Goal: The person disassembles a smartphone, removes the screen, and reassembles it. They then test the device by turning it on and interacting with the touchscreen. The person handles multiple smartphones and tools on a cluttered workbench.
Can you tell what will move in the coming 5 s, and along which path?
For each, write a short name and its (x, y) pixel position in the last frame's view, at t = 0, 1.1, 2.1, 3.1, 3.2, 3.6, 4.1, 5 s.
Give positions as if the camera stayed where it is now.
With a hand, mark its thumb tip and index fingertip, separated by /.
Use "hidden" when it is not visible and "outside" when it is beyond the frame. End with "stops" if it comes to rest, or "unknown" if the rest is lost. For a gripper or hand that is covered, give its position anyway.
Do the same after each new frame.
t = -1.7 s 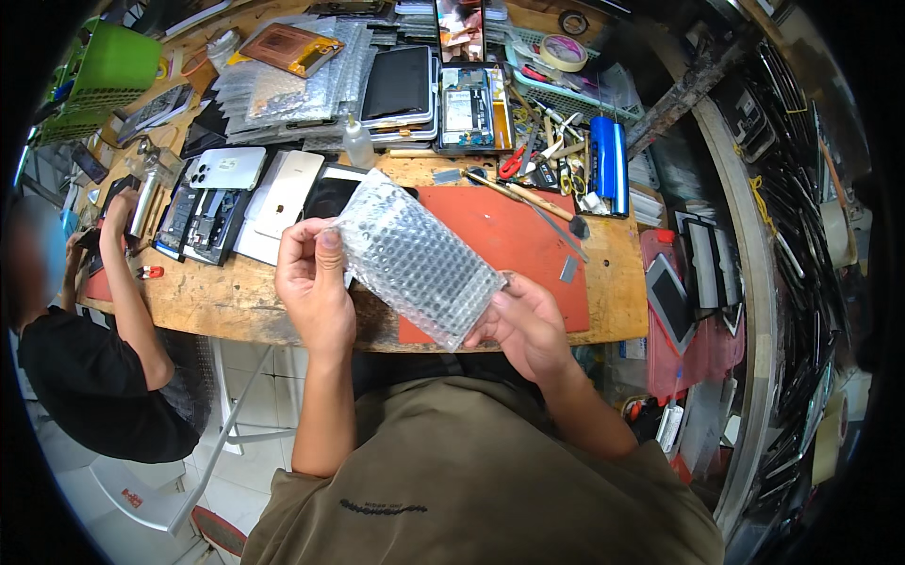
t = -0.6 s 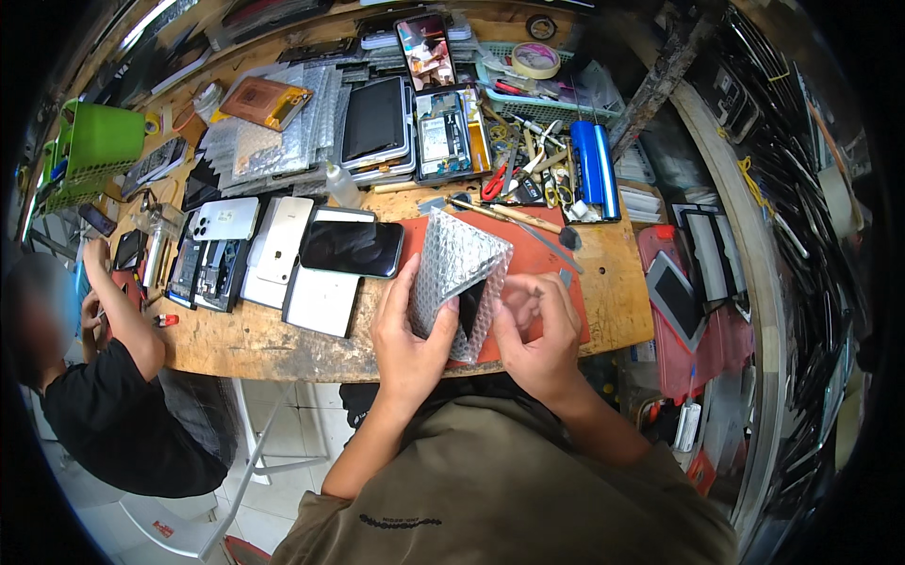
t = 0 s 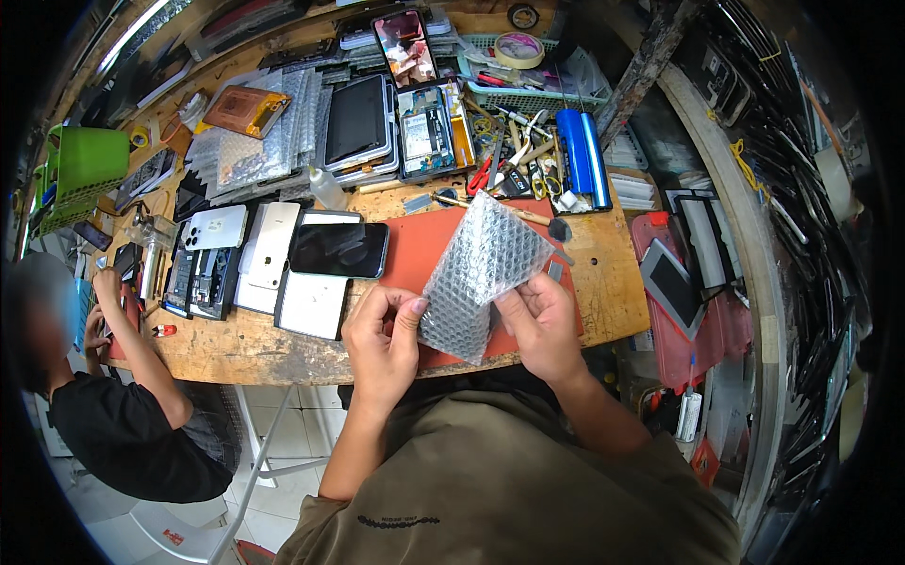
bubble wrap pouch: (478, 275) (617, 277) hidden hidden hidden hidden hidden hidden
replacement phone screen panel: (460, 304) (455, 307) (465, 301) (517, 256) (534, 249) (498, 241) stops
smartphone: (339, 249) (339, 249) (339, 249) (350, 248) (368, 248) (466, 334) (460, 339) (458, 339)
left hand: (418, 298)/(410, 305) (502, 422)/(510, 411) (422, 343)/(432, 290) (327, 279)/(338, 210) (347, 287)/(349, 213) (455, 381)/(443, 307) (420, 391)/(412, 301) (419, 388)/(391, 298)
right hand: (499, 286)/(491, 282) (627, 296)/(631, 273) (521, 290)/(523, 250) (548, 273)/(549, 255) (565, 262)/(566, 245) (531, 238)/(531, 216) (539, 337)/(540, 308) (521, 377)/(525, 337)

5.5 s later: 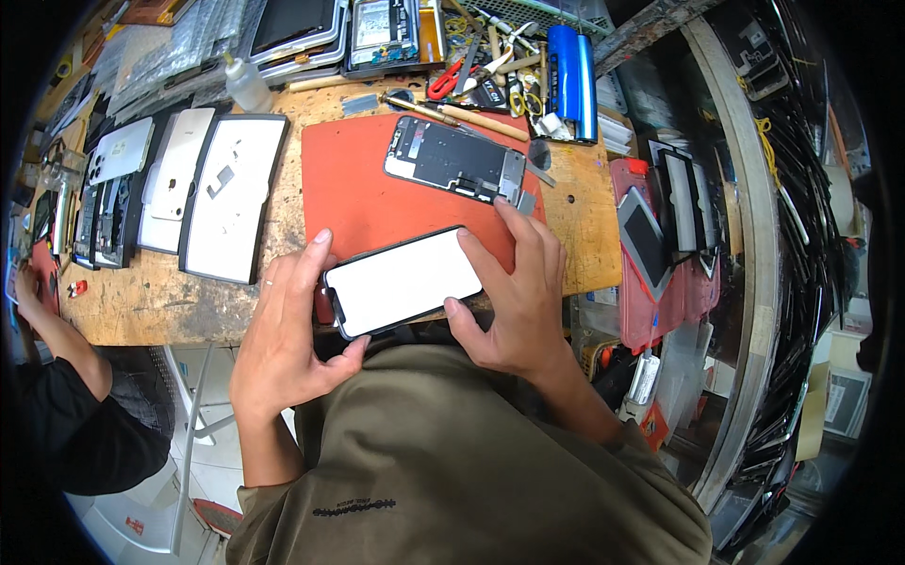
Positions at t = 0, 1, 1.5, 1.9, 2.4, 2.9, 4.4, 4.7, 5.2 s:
smartphone: (403, 281) (402, 279) (399, 287) (393, 289) stops
original phone screen panel: hidden hidden (390, 227) (380, 230) (379, 227) (381, 226) (374, 218) stops
left hand: (353, 339)/(325, 230) (362, 333)/(324, 221) (322, 256)/(321, 233) (307, 262)/(304, 243) (310, 262)/(308, 243) (314, 264)/(312, 241) (307, 256)/(311, 222) stops
right hand: (453, 308)/(467, 239) (493, 298)/(501, 249) (459, 265)/(463, 258) (427, 263)/(426, 254) (426, 258)/(426, 247) (427, 259)/(430, 247) (406, 264)/(409, 256) stops

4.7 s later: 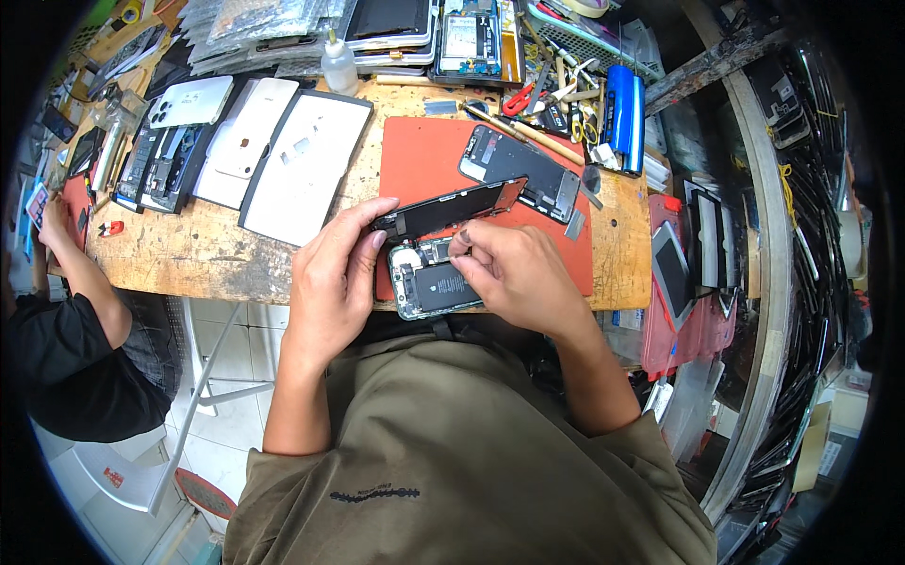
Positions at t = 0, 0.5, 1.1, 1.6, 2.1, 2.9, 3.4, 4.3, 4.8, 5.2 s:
replacement phone screen panel: (523, 171) (523, 171) (523, 171) (523, 171) (523, 171) (519, 168) (520, 169) (532, 177) (521, 174) (499, 164)
smartphone: (445, 278) (446, 279) (459, 273) (460, 274) (462, 272) (462, 272) (462, 272) (462, 272) (462, 272) (449, 256)
original phone screen panel: (448, 209) (449, 211) (442, 201) (246, 177) (294, 196) (271, 211) (276, 195) (282, 183) (295, 166) (295, 166)
left hand: (376, 234)/(388, 202) (380, 238)/(390, 206) (372, 229)/(371, 196) (228, 246)/(213, 230) (238, 252)/(227, 227) (222, 239)/(210, 220) (222, 211)/(208, 195) (217, 165)/(210, 156) (363, 272)/(359, 225) (433, 285)/(409, 211)
right hand: (461, 259)/(465, 253) (462, 261)/(463, 251) (508, 228)/(508, 225) (512, 248)/(512, 245) (554, 206)/(553, 206) (556, 203)/(570, 156) (550, 210)/(566, 154) (564, 205)/(569, 182) (559, 198)/(564, 165) (535, 206)/(543, 175)

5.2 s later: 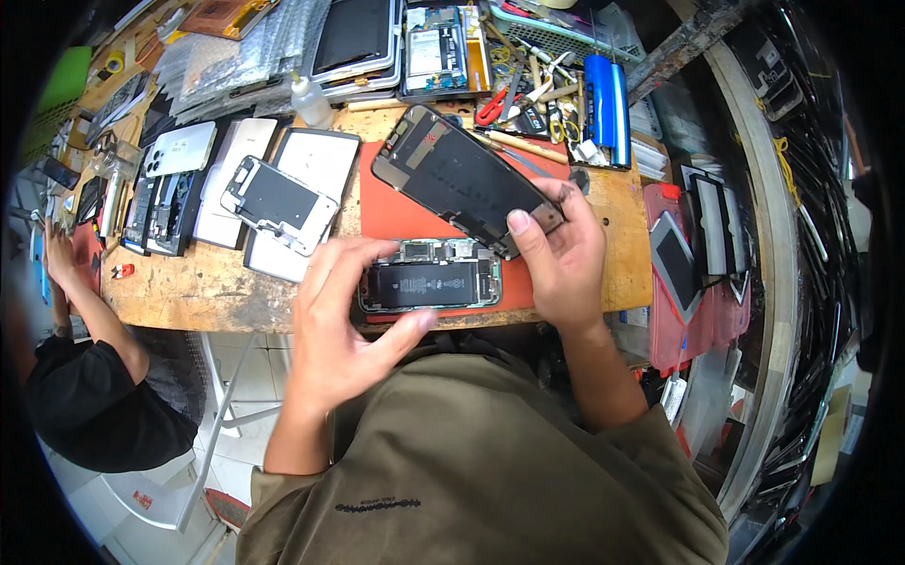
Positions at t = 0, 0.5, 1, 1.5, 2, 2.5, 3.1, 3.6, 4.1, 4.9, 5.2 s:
replacement phone screen panel: (467, 181) (442, 192) (463, 204) (425, 222) (423, 222) stops
smartphone: (430, 277) (457, 293) (457, 293) (434, 275) stops
left hand: (418, 305)/(387, 237) (434, 258)/(422, 216) (366, 285)/(353, 266) (418, 301)/(430, 264) (424, 296)/(429, 261) (426, 295)/(438, 261) (423, 298)/(431, 264) (426, 296)/(429, 263) (429, 296)/(431, 262) (426, 298)/(429, 270) (430, 296)/(433, 262)
right hand: (510, 218)/(518, 185) (492, 230)/(495, 199) (510, 206)/(506, 182) (474, 224)/(467, 205) (472, 226)/(467, 206) (471, 230)/(466, 206) (475, 231)/(467, 213) stops

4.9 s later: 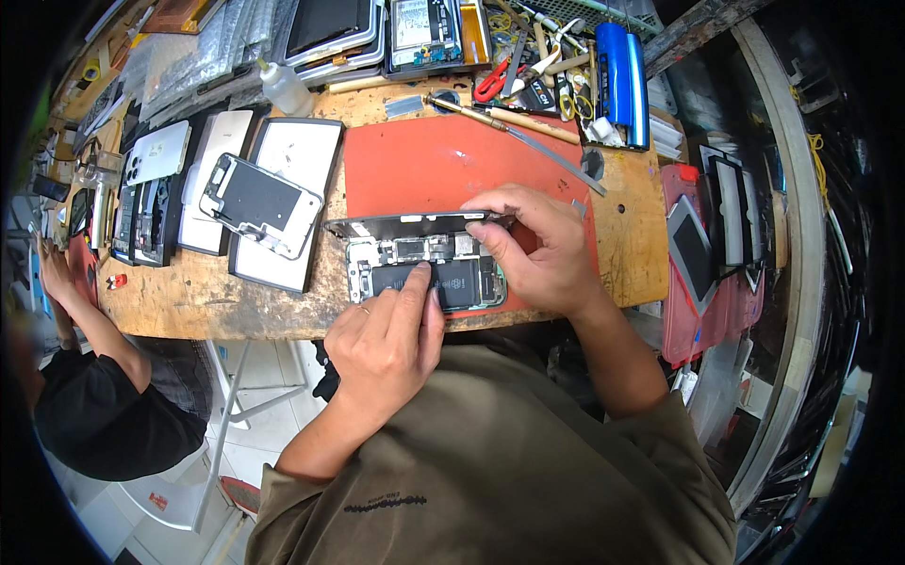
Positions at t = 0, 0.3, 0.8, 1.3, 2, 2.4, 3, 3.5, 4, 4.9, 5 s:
replacement phone screen panel: (417, 225) (416, 224) (416, 225) (416, 225) (414, 228) (413, 228) (416, 230) (416, 230) (416, 231) (465, 202) (486, 203)
smartphone: (427, 275) (426, 276) (425, 274) (426, 274) (428, 273) (427, 274) (428, 275) (428, 275) (428, 275) (463, 291) (427, 289)
left hand: (424, 296)/(426, 267) (429, 293)/(430, 258) (432, 293)/(428, 255) (427, 293)/(429, 256) (419, 287)/(421, 255) (425, 289)/(430, 251) (432, 290)/(423, 257) (431, 293)/(432, 248) (431, 292)/(429, 249) (438, 275)/(425, 253) (387, 256)/(361, 232)
right hand: (478, 226)/(470, 208) (479, 227)/(470, 208) (479, 225)/(472, 207) (476, 227)/(470, 210) (475, 228)/(467, 211) (475, 229)/(467, 212) (477, 230)/(469, 213) (480, 230)/(469, 217) (480, 233)/(471, 218) (513, 215)/(511, 194) (517, 215)/(515, 195)

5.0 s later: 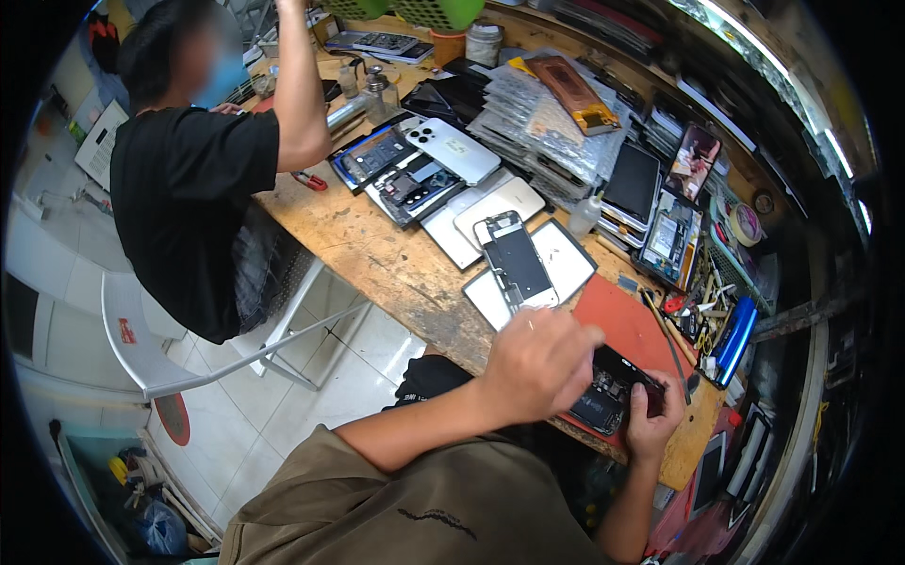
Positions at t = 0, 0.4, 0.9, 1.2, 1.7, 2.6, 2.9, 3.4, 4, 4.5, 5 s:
replacement phone screen panel: (625, 370) (622, 367) (620, 369) (607, 366) (601, 359) (590, 393) (591, 396) (702, 250) (658, 248) (644, 248) (650, 259)
smartphone: (594, 405) (594, 405) (594, 405) (594, 405) (587, 391) (588, 398) (586, 403) (702, 254) (663, 246) (667, 243) (674, 253)
left hand: (589, 364)/(595, 342) (590, 355)/(600, 342) (574, 360)/(598, 327) (563, 343)/(581, 335) (552, 329)/(562, 326) (560, 408)/(588, 353) (562, 412)/(610, 355) (679, 183)/(710, 181) (635, 176)/(674, 176) (598, 165)/(663, 172) (618, 172)/(679, 195)
right hand: (638, 388)/(644, 375) (687, 403)/(696, 384) (632, 441)/(643, 432) (603, 443)/(625, 430) (590, 419)/(600, 395) (609, 436)/(659, 391) (601, 433)/(630, 373) (674, 301)/(709, 270) (626, 329)/(670, 287) (617, 331)/(674, 289) (639, 330)/(691, 288)

